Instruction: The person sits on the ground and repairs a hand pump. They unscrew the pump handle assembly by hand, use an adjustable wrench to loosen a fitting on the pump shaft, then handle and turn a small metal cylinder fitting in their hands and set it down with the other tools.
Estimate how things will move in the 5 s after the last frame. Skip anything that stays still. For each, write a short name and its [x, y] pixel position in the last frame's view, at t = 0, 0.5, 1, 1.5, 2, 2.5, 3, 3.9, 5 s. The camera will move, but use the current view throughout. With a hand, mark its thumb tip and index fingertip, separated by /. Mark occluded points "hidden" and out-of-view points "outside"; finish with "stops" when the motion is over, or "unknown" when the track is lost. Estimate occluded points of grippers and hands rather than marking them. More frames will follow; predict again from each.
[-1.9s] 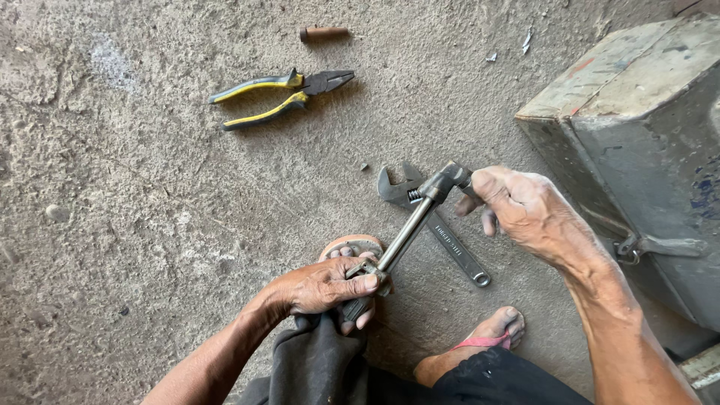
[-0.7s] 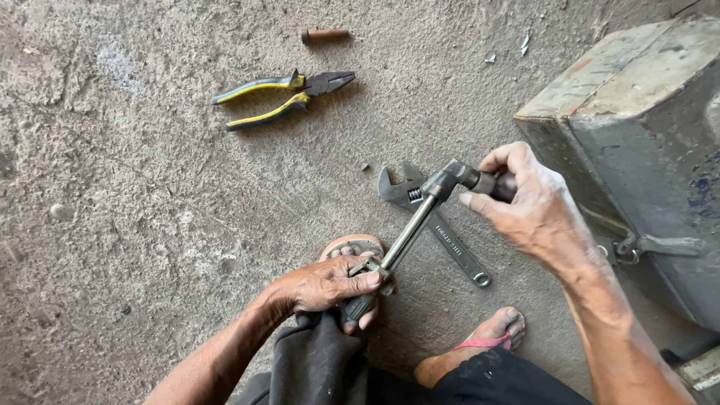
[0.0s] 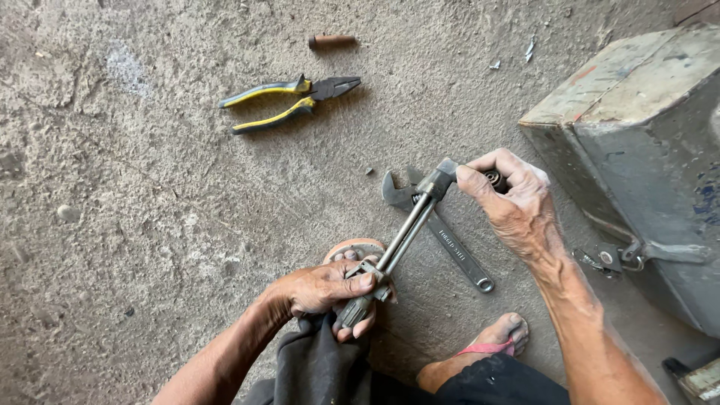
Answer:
metal cutting torch with twin tubes and lever: [386, 264] [367, 259] [379, 268] [320, 179] [304, 167] stops
dark cylindrical torch nozzle: [493, 178] [522, 199] [504, 199] [485, 200] [432, 211] [445, 198] [485, 182] [504, 264] [532, 282]
metal hex retaining nut: [495, 182] [534, 186] [500, 183] [488, 173] [441, 185] [425, 210] [400, 216] [438, 262] [448, 268]
left hand: [374, 278]/[390, 302] [353, 269]/[380, 293] [364, 279]/[376, 298] [323, 199]/[311, 188] [439, 241]/[425, 237] [417, 228]/[412, 230] [401, 195]/[415, 195] [468, 263]/[492, 259] [482, 269]/[499, 276]
right hand: [460, 178]/[468, 178] [560, 139]/[495, 156] [467, 173]/[456, 168] [505, 164]/[476, 152] [449, 188]/[442, 161] [463, 200]/[426, 190] [514, 199]/[487, 166] [572, 239]/[532, 257] [595, 272]/[571, 271]

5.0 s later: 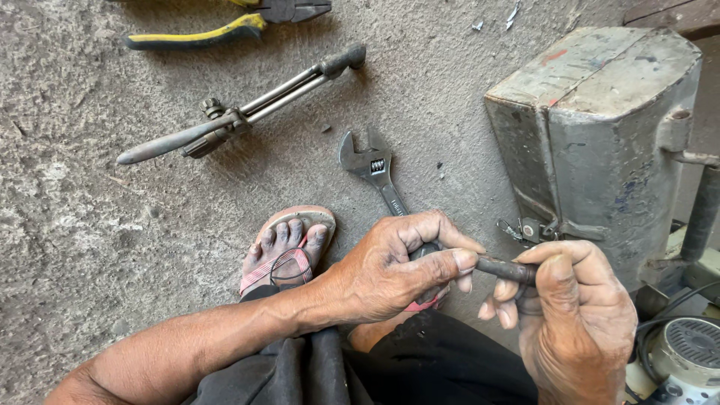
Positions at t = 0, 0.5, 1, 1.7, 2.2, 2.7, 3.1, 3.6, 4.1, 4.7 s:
dark cylindrical torch nozzle: [503, 269] [504, 265] [488, 259] [470, 267] [472, 265] [469, 266] [463, 267] [461, 270] [462, 275] [469, 281]
metal hex retaining nut: [425, 253] [425, 254] [423, 271] [415, 274] [417, 273] [417, 273] [417, 272] [417, 274] [418, 282] [412, 283]
left hand: [466, 258]/[474, 262] [466, 260]/[472, 267] [466, 292]/[461, 275] [461, 300]/[448, 283] [462, 294]/[455, 281] [459, 298]/[453, 287] [457, 295]/[449, 291] [457, 297]/[447, 294] [456, 304]/[450, 303] [453, 302]/[444, 306]
right hand: [559, 262]/[528, 256] [560, 255]/[529, 250] [484, 270]/[499, 234] [509, 249]/[472, 238] [499, 248]/[472, 235] [490, 246]/[469, 234] [483, 245]/[459, 238] [483, 246]/[455, 241] [486, 253]/[453, 248] [473, 287]/[465, 274]

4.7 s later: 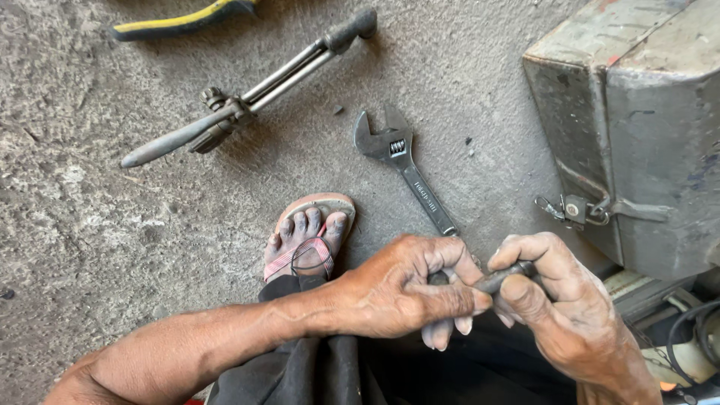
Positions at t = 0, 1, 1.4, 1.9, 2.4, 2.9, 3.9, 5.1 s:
dark cylindrical torch nozzle: [503, 277] [496, 276] [489, 277] [487, 278] [468, 280] [459, 279] [471, 269] [465, 269]
metal hex retaining nut: [438, 280] [441, 287] [437, 288] [436, 290] [420, 292] [420, 291] [433, 284] [430, 281]
left hand: [484, 304]/[474, 305] [487, 314]/[477, 310] [480, 310]/[486, 307] [476, 307]/[494, 304] [461, 313]/[462, 318] [461, 311]/[465, 317] [474, 298]/[448, 313] [473, 302]/[445, 309]
right hand: [508, 282]/[498, 266] [548, 231]/[480, 259] [537, 230]/[471, 261] [532, 232]/[468, 266] [501, 236]/[450, 262] [469, 261]/[441, 253] [498, 245]/[453, 247] [483, 238]/[448, 245]

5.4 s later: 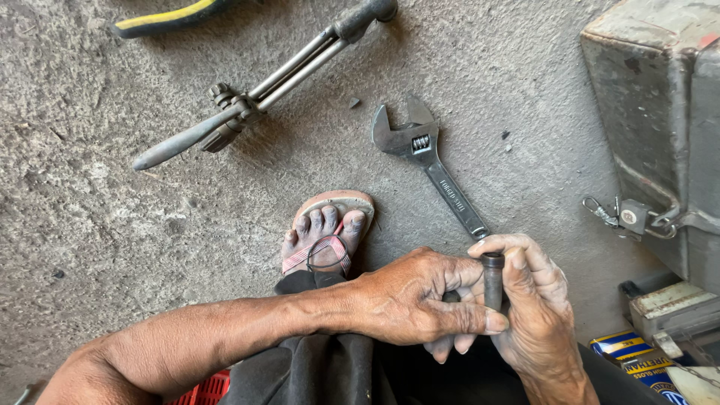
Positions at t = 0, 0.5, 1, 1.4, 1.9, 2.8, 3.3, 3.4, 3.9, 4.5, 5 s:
dark cylindrical torch nozzle: [493, 283] [495, 279] [495, 276] [493, 279] [492, 277] [497, 268] [494, 271] [489, 275] [470, 270] [487, 233] [456, 275]
left hand: [500, 323]/[474, 328] [498, 317]/[479, 326] [500, 317]/[476, 320] [498, 322]/[467, 323] [495, 316]/[474, 324] [499, 306]/[483, 318] [499, 308]/[503, 312] [492, 310]/[494, 311] [479, 300]/[488, 307] [478, 270]/[448, 261] [461, 266]/[440, 265]
right hand: [518, 253]/[478, 251] [521, 253]/[486, 251] [519, 245]/[484, 248] [516, 246]/[483, 249] [516, 247]/[482, 249] [523, 242]/[495, 239] [515, 259]/[509, 241] [507, 276]/[507, 254] [487, 264]/[476, 244] [476, 236]/[466, 215] [463, 273]/[469, 260]

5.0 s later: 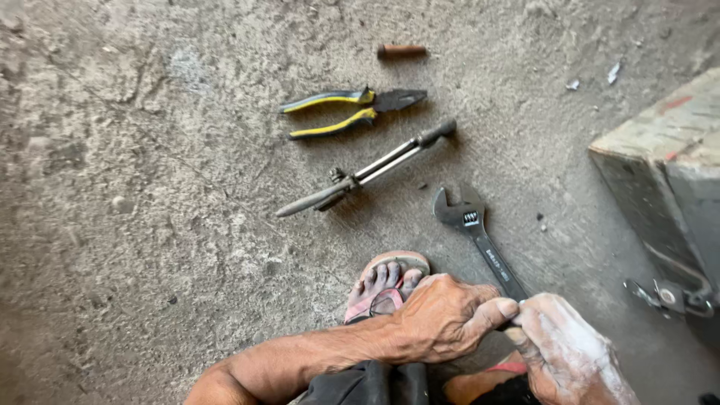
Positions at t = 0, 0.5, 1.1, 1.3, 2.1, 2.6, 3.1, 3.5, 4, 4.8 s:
dark cylindrical torch nozzle: [506, 324] hidden hidden hidden hidden [533, 336] [530, 329] [529, 329] [527, 327] [526, 321]
left hand: [510, 310]/[492, 315] [516, 328]/[492, 327] [516, 313]/[497, 317] [524, 322]/[503, 322] [529, 354]/[524, 334] [521, 309]/[554, 309] [517, 318]/[553, 298] [514, 320]/[547, 295] [513, 320]/[544, 292] [514, 318]/[541, 286]
right hand: [512, 326]/[517, 314] [532, 322]/[530, 319] [523, 326]/[518, 323] [524, 332]/[534, 318] [536, 311]/[525, 326] [541, 351]/[516, 352] [538, 346]/[513, 345] [540, 345]/[508, 340] [536, 341]/[509, 338] [539, 336]/[511, 335]

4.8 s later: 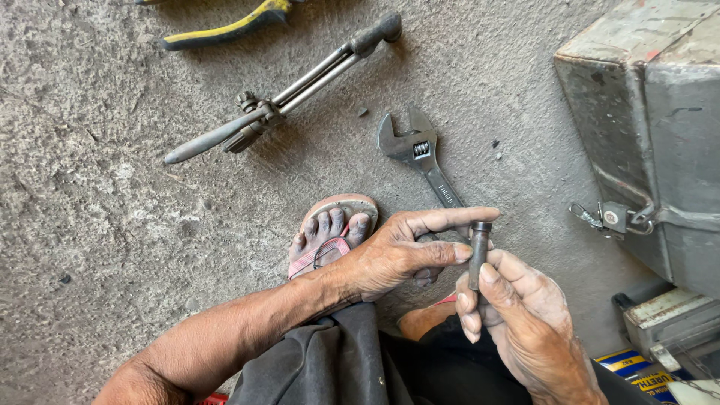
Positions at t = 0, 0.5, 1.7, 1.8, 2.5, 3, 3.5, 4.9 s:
metal hex retaining nut: [428, 240] [426, 240] [422, 249] [421, 248] [420, 243] [422, 243] [407, 242] [416, 255]
left hand: [465, 254]/[494, 216] [464, 256]/[493, 219] [463, 272]/[496, 229] [461, 269]/[495, 227] [459, 262]/[491, 221] [448, 263]/[489, 219] [449, 252]/[473, 241] [453, 277]/[469, 260]
right hand: [490, 268]/[461, 270] [492, 269]/[460, 268] [498, 292]/[478, 283] [497, 292]/[480, 279] [489, 283]/[476, 270] [488, 282]/[472, 267] [519, 265]/[510, 254] [499, 253]/[490, 212]

